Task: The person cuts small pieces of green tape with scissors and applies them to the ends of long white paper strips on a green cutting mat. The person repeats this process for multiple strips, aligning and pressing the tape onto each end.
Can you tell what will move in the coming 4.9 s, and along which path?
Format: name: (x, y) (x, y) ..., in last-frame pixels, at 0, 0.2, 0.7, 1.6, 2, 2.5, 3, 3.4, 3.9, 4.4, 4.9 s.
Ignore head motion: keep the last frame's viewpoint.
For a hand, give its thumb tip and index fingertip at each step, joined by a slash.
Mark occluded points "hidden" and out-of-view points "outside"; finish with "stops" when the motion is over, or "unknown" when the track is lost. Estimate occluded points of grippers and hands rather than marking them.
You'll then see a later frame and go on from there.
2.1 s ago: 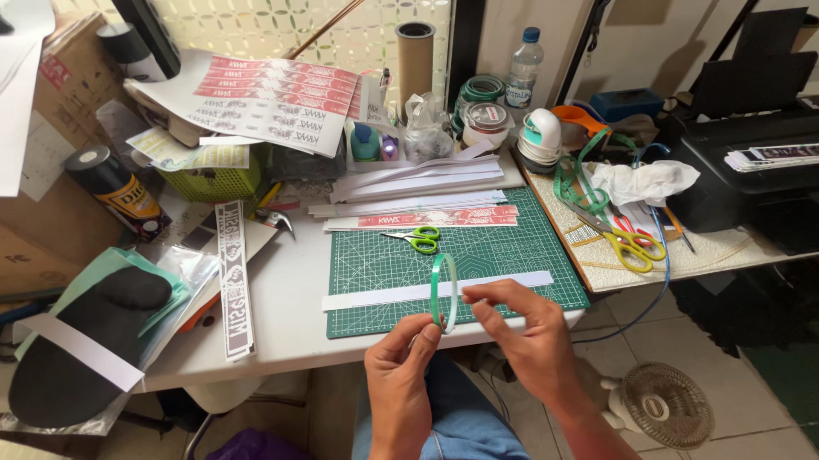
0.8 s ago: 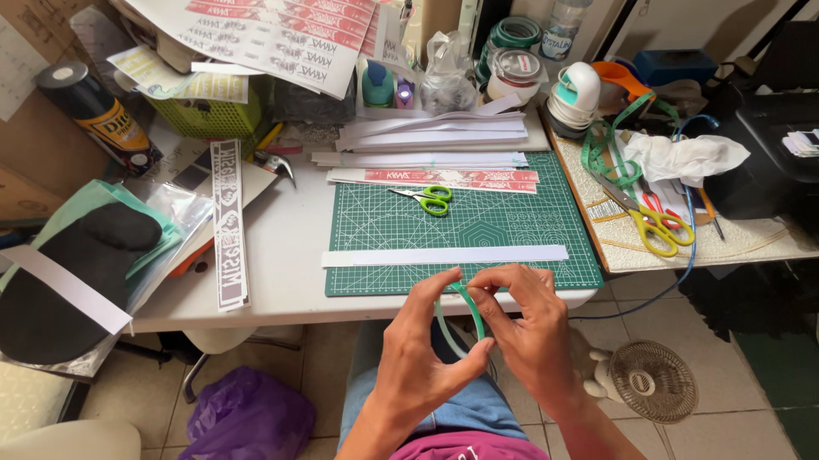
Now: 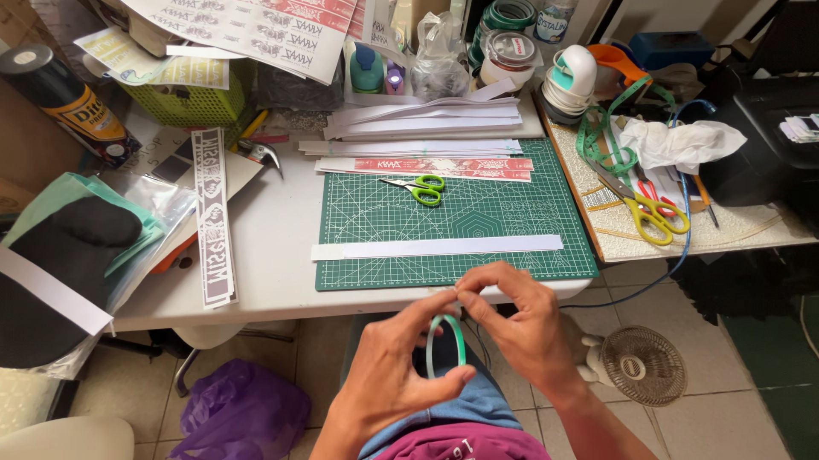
green tape roll: (445, 349) (449, 387) (425, 401) (409, 390) (420, 404) (421, 405) (419, 404) (416, 377) (416, 367) (422, 371) (427, 375)
small green-handled scissors: (417, 188) (417, 188) (417, 188) (484, 330) (470, 336) (467, 341) (470, 340) (471, 306) (442, 316) (445, 317) (446, 305)
left hand: (471, 373)/(454, 289) (469, 410)/(457, 332) (429, 428)/(422, 357) (417, 405)/(404, 323) (431, 425)/(423, 337) (432, 425)/(424, 340) (433, 425)/(425, 338) (437, 409)/(402, 308) (440, 396)/(398, 302) (444, 404)/(396, 303) (453, 423)/(398, 309)
right hand: (467, 301)/(468, 290) (465, 336)/(460, 331) (448, 205)/(442, 189) (542, 394)/(484, 354) (515, 396)/(463, 363) (513, 401)/(461, 370) (505, 396)/(466, 369) (479, 362)/(460, 330) (430, 355)/(432, 325) (434, 355)/(435, 328) (436, 344)/(438, 312)

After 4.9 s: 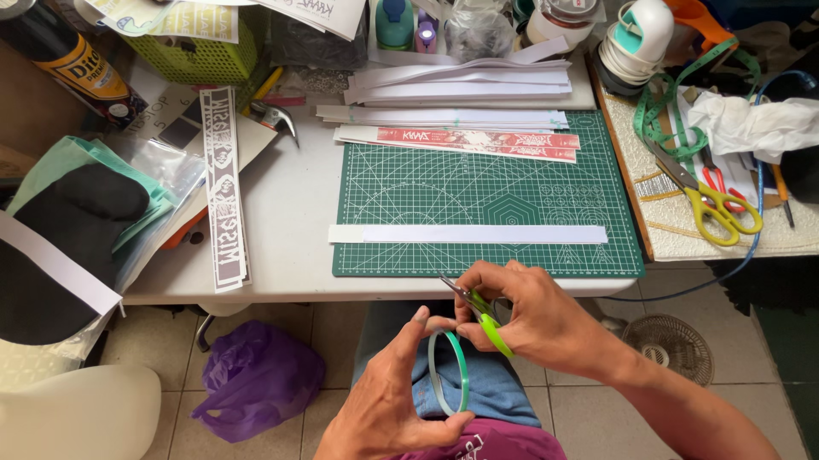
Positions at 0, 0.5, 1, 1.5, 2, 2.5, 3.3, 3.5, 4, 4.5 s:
green tape roll: (448, 373) (444, 391) (450, 403) (433, 401) (440, 409) (442, 412) (443, 387) (441, 388) stops
small green-handled scissors: (476, 309) (468, 312) (471, 311) (541, 355) (514, 372) (515, 373) (489, 340) (477, 340) (478, 332) (476, 324)
left hand: (472, 421)/(420, 303) (467, 425)/(401, 315) (468, 437)/(401, 316) (445, 432)/(365, 300) (458, 445)/(381, 301) (456, 447)/(387, 305) (466, 426)/(386, 310) (463, 428)/(387, 315) (465, 443)/(389, 319) (457, 429)/(381, 316)
right hand: (459, 340)/(462, 306) (454, 339)/(459, 304) (464, 346)/(457, 308) (539, 408)/(508, 361) (527, 431)/(492, 380) (525, 424)/(487, 374) (465, 370)/(461, 345) (454, 368)/(453, 341) (456, 360)/(460, 329) (453, 348)/(458, 317)

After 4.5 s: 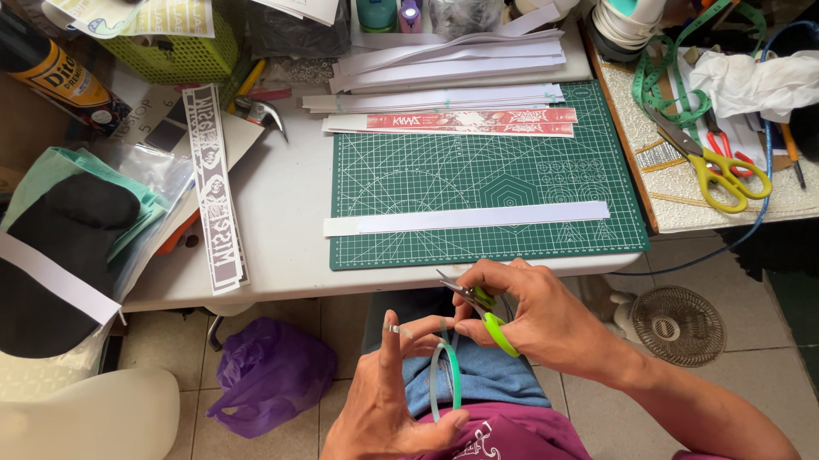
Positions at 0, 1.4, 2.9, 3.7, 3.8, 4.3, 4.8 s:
green tape roll: (445, 381) (434, 391) (434, 367) (438, 360) (437, 356) (439, 354) (446, 366)
small green-handled scissors: (479, 309) (519, 351) (489, 322) (467, 320) (475, 317) stops
left hand: (466, 415)/(381, 308) (443, 425)/(347, 302) (459, 400)/(354, 304) (459, 387)/(413, 295) (459, 383)/(423, 306) (459, 366)/(448, 305) (467, 375)/(457, 321)
right hand: (456, 335)/(460, 304) (527, 411)/(491, 358) (466, 362)/(445, 289) (453, 346)/(443, 261) (456, 343)/(447, 257) (460, 339)/(453, 258) (461, 333)/(442, 255)

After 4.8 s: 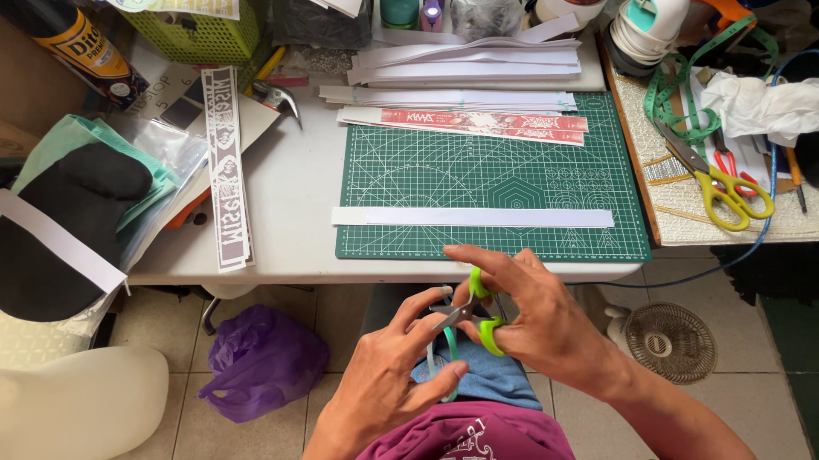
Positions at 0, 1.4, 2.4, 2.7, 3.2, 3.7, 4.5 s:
green tape roll: (443, 360) (447, 371) (423, 323) (376, 236) (377, 201) (379, 168) (379, 168)
small green-handled scissors: (471, 310) (513, 339) (528, 304) (499, 205) (448, 170) (450, 161) (450, 161)
left hand: (463, 371)/(456, 317) (464, 375)/(465, 308) (431, 338)/(397, 252) (404, 260)/(341, 179) (396, 198)/(387, 109) (471, 268)/(429, 167) (477, 272)/(446, 222)
right hand: (460, 329)/(448, 250) (522, 396)/(482, 334) (519, 343)/(513, 295) (487, 223)/(525, 213) (462, 179)/(462, 172) (491, 203)/(486, 194) (522, 238)/(523, 218)

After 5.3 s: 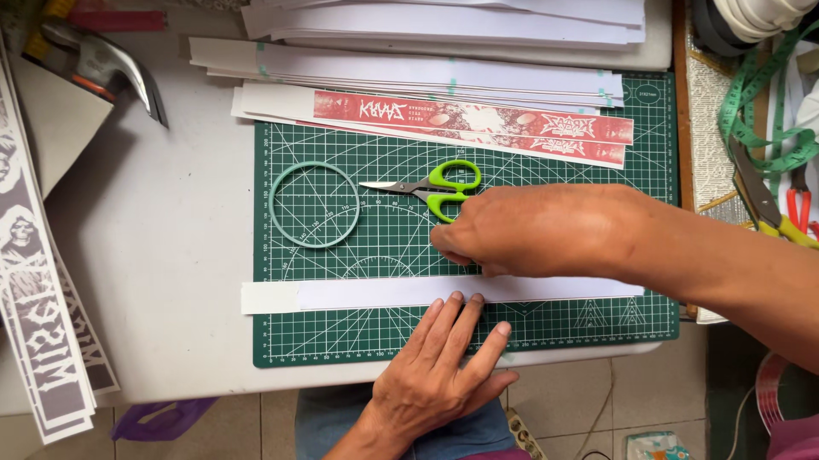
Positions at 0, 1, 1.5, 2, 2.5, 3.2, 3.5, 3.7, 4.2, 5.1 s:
left hand: (515, 372)/(502, 323) (520, 377)/(504, 316) (528, 396)/(499, 316) (532, 410)/(493, 313) (524, 411)/(485, 307) (515, 398)/(477, 302) (503, 383)/(473, 302) (507, 397)/(466, 316) (518, 404)/(472, 323) (519, 407)/(475, 326)
right hand: (483, 273)/(471, 257) (470, 261)/(462, 253) (469, 265)/(458, 252) (474, 273)/(456, 253) (476, 266)/(458, 249) (502, 297)/(500, 279) (495, 304)/(492, 287) (491, 301)/(490, 286) (490, 299)/(485, 279) (488, 298)/(481, 281)

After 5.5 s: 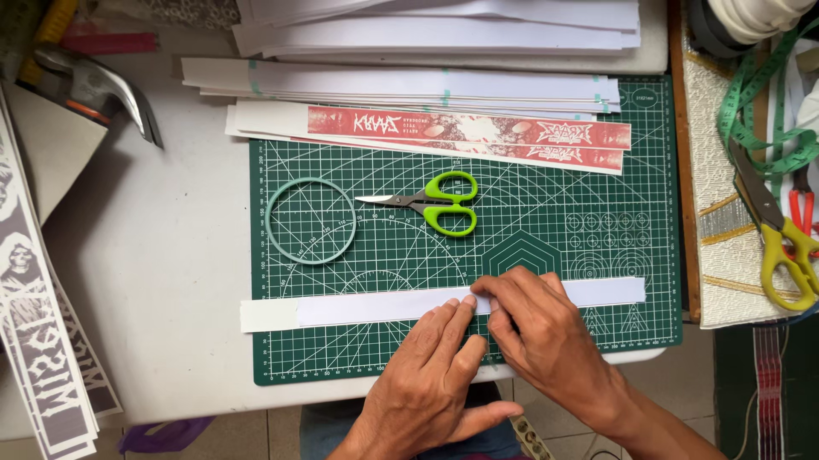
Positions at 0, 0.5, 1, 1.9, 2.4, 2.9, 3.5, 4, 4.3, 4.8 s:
long white paper strip: (444, 302) (444, 302) (444, 302) (444, 302) (444, 302) (465, 303) (470, 305) (465, 305) (460, 305) (434, 309)
left hand: (520, 413)/(471, 334) (506, 407)/(460, 333) (489, 407)/(460, 310) (514, 453)/(507, 360) (435, 419)/(408, 334) (382, 434)/(346, 350) (392, 435)/(355, 347) (383, 434)/(349, 347) (380, 435)/(339, 349) (310, 407)/(292, 365)
right hand: (491, 304)/(481, 288) (503, 329)/(490, 298) (541, 307)/(537, 288) (514, 344)/(530, 326) (577, 332)/(591, 319) (580, 346)/(601, 297) (594, 346)/(620, 305) (589, 346)/(607, 305) (589, 348)/(602, 303) (577, 350)/(605, 306)

